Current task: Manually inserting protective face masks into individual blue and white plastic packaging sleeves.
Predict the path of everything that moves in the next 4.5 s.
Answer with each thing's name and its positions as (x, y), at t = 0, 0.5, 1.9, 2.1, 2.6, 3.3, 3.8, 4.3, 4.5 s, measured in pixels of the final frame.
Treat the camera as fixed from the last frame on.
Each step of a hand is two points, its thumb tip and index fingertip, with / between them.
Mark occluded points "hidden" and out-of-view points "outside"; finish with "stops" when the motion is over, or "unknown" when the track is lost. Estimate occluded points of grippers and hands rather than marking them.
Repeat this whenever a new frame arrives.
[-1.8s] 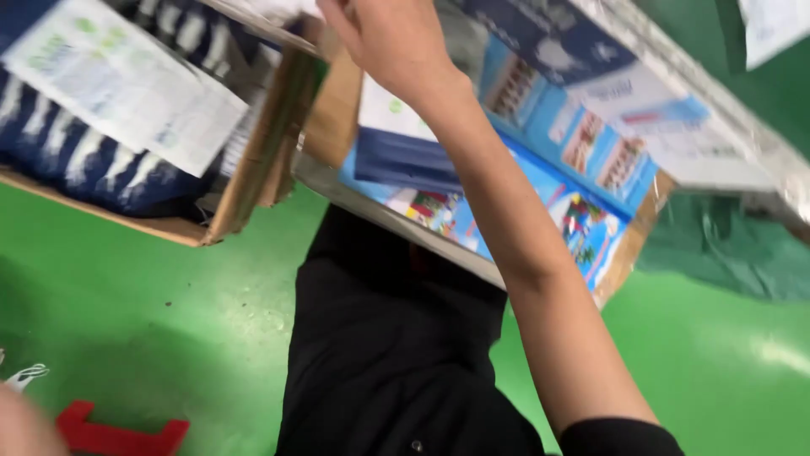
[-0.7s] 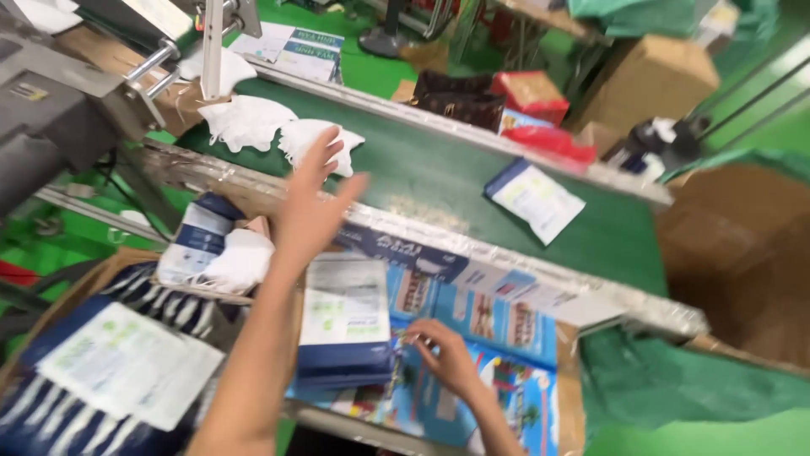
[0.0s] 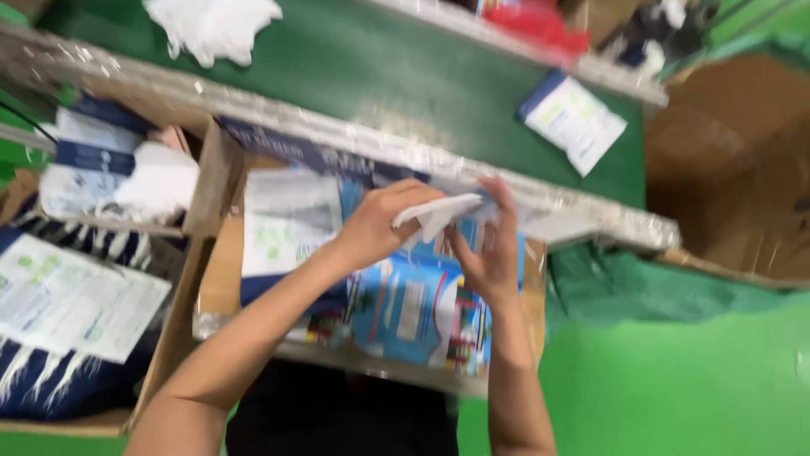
stack of white face masks: (437, 213) (433, 270) (341, 262) (356, 263) (441, 267) (440, 256) hidden hidden hidden
blue and white plastic mask sleeve: (291, 231) (291, 231) (262, 228) (276, 250) (381, 214) (383, 227) (367, 303) (374, 261) (397, 274)
left hand: (419, 223)/(439, 191) (419, 293)/(429, 225) (298, 265)/(297, 256) (332, 275)/(325, 267) (348, 270)/(313, 246) (407, 319)/(417, 297) (419, 315)/(414, 306) (343, 228)/(346, 227) (357, 246)/(350, 253)
right hand: (452, 232)/(476, 193) (418, 283)/(467, 228) (349, 255)/(353, 236) (355, 260)/(359, 243) (418, 257)/(433, 237) (423, 260)/(427, 244) (398, 307)/(402, 286) (436, 257)/(431, 237) (448, 245)/(467, 209)

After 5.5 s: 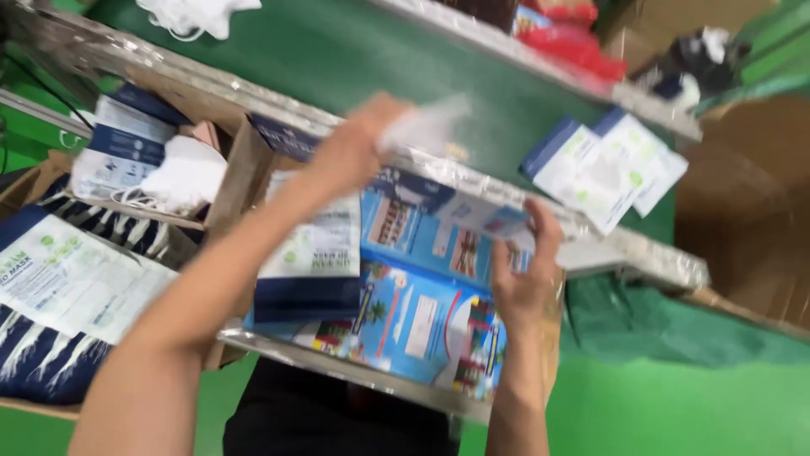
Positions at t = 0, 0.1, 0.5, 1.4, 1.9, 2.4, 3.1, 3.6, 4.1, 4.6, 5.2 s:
stack of white face masks: (424, 127) (451, 225) (431, 299) (396, 312) (371, 277) (450, 289) (453, 270) hidden hidden hidden hidden
stack of white face masks: (196, 13) (196, 13) (196, 13) (196, 13) (196, 13) (196, 13) (196, 13) (196, 13) (196, 13) (269, 20) (433, 286)
blue and white plastic mask sleeve: (314, 247) (314, 247) (314, 247) (314, 247) (304, 255) (383, 238) (396, 248) (431, 297) (433, 320) (596, 227) (580, 223)
left hand: (389, 144)/(406, 109) (416, 228)/(433, 195) (414, 330)/(426, 256) (363, 308)/(368, 291) (342, 286)/(341, 274) (391, 294)/(378, 282) (420, 347)/(425, 316) (390, 283)/(395, 270) (418, 296)/(417, 287) (313, 60)/outside (417, 318)/(419, 240)
right hand: (490, 240)/(521, 205) (467, 252)/(506, 213) (420, 317)/(462, 264) (421, 313)/(425, 294) (374, 278)/(384, 258) (426, 281)/(438, 269) (430, 288)/(433, 271) (457, 308)/(456, 303) (457, 299)/(480, 262) (536, 244)/(594, 226) (449, 294)/(464, 263)

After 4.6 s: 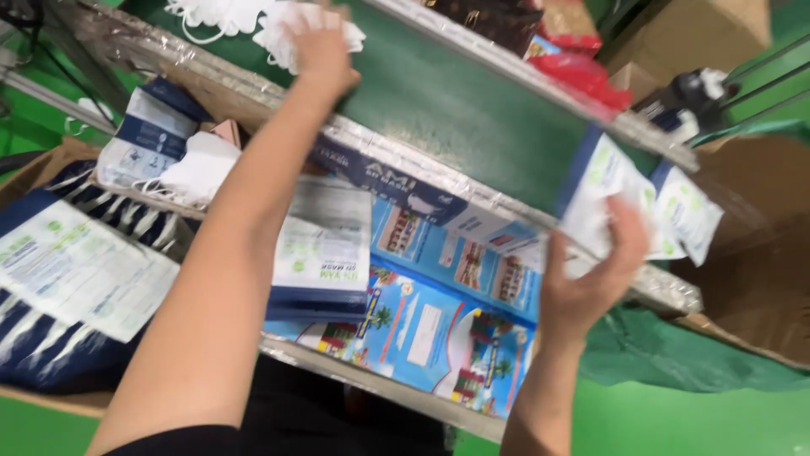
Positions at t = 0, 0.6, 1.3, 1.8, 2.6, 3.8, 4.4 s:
stack of white face masks: (310, 34) (455, 264) (456, 307) (446, 310) (429, 297) (367, 305) (376, 306)
blue and white plastic mask sleeve: (605, 203) (678, 220) stops
left hand: (346, 72)/(338, 15) (436, 306)/(440, 230) (431, 322)/(453, 268) (430, 311)/(446, 263) (329, 301)/(332, 288) (328, 303)/(339, 294) (324, 304)/(330, 289)
right hand: (550, 232)/(605, 211) (467, 288)/(482, 258) (430, 329)/(487, 272) (447, 323)/(454, 297) (447, 314)/(454, 297) (373, 299)/(374, 278) (377, 299)/(378, 280)

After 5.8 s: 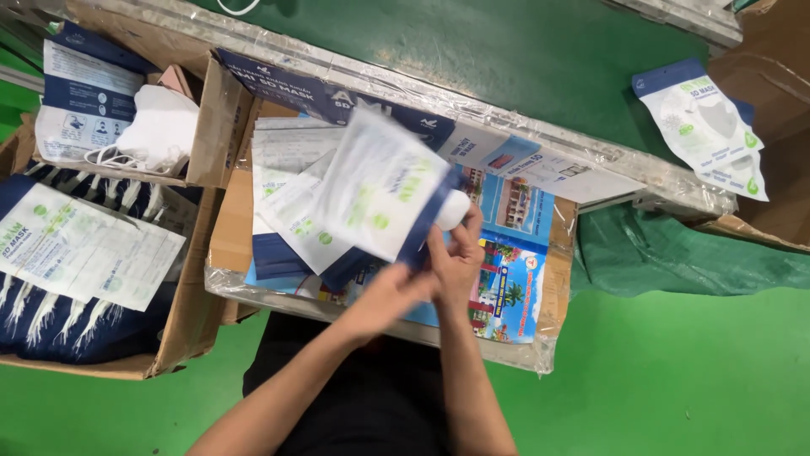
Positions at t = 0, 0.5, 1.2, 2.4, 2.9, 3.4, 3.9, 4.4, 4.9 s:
stack of white face masks: hidden hidden hidden (516, 268) (461, 241) (465, 252) (484, 257) (388, 269) (416, 275)
blue and white plastic mask sleeve: (386, 187) (442, 260) (431, 259) (698, 117) stops
blue and white plastic mask sleeve: (310, 225) (310, 225) (310, 225) (310, 225) (310, 225) (310, 225) (320, 213) (344, 210) (402, 179)
left hand: (426, 285)/(426, 266) (426, 247)/(428, 232) (423, 240)/(420, 234) (450, 292)/(466, 197) (444, 248)/(443, 238) (443, 260)/(452, 199) (369, 253)/(366, 239) (364, 260)/(366, 249) (393, 255)/(386, 229)
right hand: (434, 227)/(437, 211) (434, 267)/(435, 249) (460, 247)/(479, 193) (498, 277)/(515, 245) (480, 273)/(516, 225) (452, 273)/(473, 229) (509, 269)/(505, 247) (403, 251)/(409, 229) (435, 243)/(446, 227)

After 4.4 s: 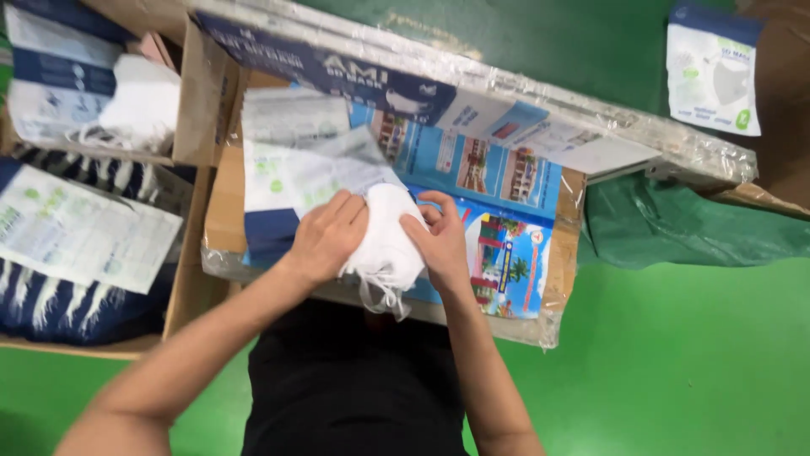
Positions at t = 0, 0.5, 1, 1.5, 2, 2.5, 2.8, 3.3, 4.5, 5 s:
stack of white face masks: (386, 241) (414, 246) (387, 256) hidden hidden hidden hidden hidden hidden hidden
stack of white face masks: hidden hidden hidden hidden outside outside outside outside (432, 226) (401, 220)
blue and white plastic mask sleeve: (339, 177) (400, 142) (403, 195) (416, 164) (433, 206) (440, 247) (446, 218) (722, 16) hidden hidden
blue and white plastic mask sleeve: hidden (281, 165) (281, 165) (281, 165) (281, 165) (281, 165) (281, 165) (281, 165) (281, 165) (251, 159)
left hand: (362, 230)/(363, 219) (391, 225)/(384, 198) (386, 214)/(385, 194) (403, 218)/(410, 207) (392, 242)/(368, 185) (399, 219)/(394, 218) (433, 197)/(423, 185) outside (430, 230)/(442, 159) (290, 210)/(290, 201)
right hand: (403, 220)/(409, 196) (436, 211)/(448, 194) (429, 235)/(424, 217) (428, 227)/(429, 215) (471, 218)/(479, 204) (498, 223)/(504, 211) (487, 205)/(492, 198) (525, 145)/(538, 118) (447, 241)/(467, 191) (456, 210)/(451, 199)

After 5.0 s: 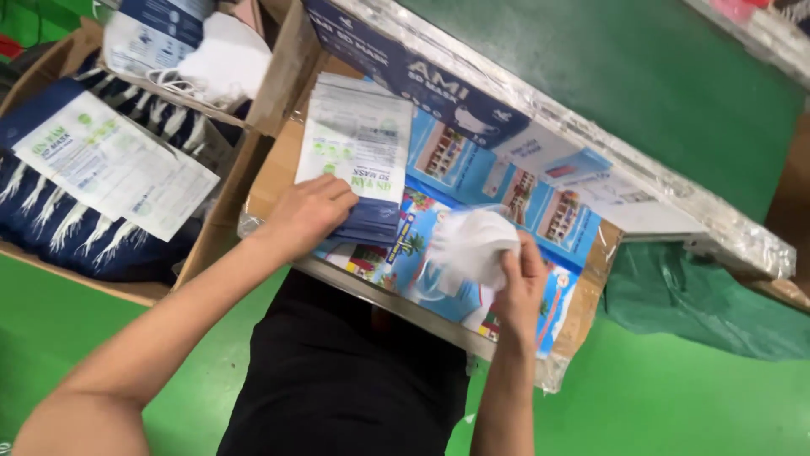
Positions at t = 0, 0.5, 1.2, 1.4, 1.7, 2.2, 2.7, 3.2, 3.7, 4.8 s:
stack of white face masks: (475, 247) (422, 242) (454, 254) (468, 276) hidden hidden hidden hidden hidden hidden
stack of white face masks: outside outside outside outside outside outside outside outside outside (502, 261)
blue and white plastic mask sleeve: (354, 158) (404, 181) (436, 156) (466, 192) (467, 184) (537, 216) (486, 250) (477, 254) (774, 128) outside
left hand: (348, 210)/(351, 201) (408, 210)/(406, 205) (437, 209)/(437, 194) (459, 239)/(461, 223) (453, 231)/(460, 220) (457, 254)/(439, 182) (447, 231)/(440, 218) (460, 243)/(453, 238) (470, 10)/outside (461, 272)/(501, 209)
right hand: (500, 249)/(498, 237) (445, 229)/(452, 223) (469, 249)/(465, 237) (485, 239)/(484, 226) (463, 244)/(467, 236) (555, 253)/(559, 243) (542, 264)/(548, 253) (520, 250)/(517, 247) (699, 174)/(746, 175) (457, 270)/(529, 222)

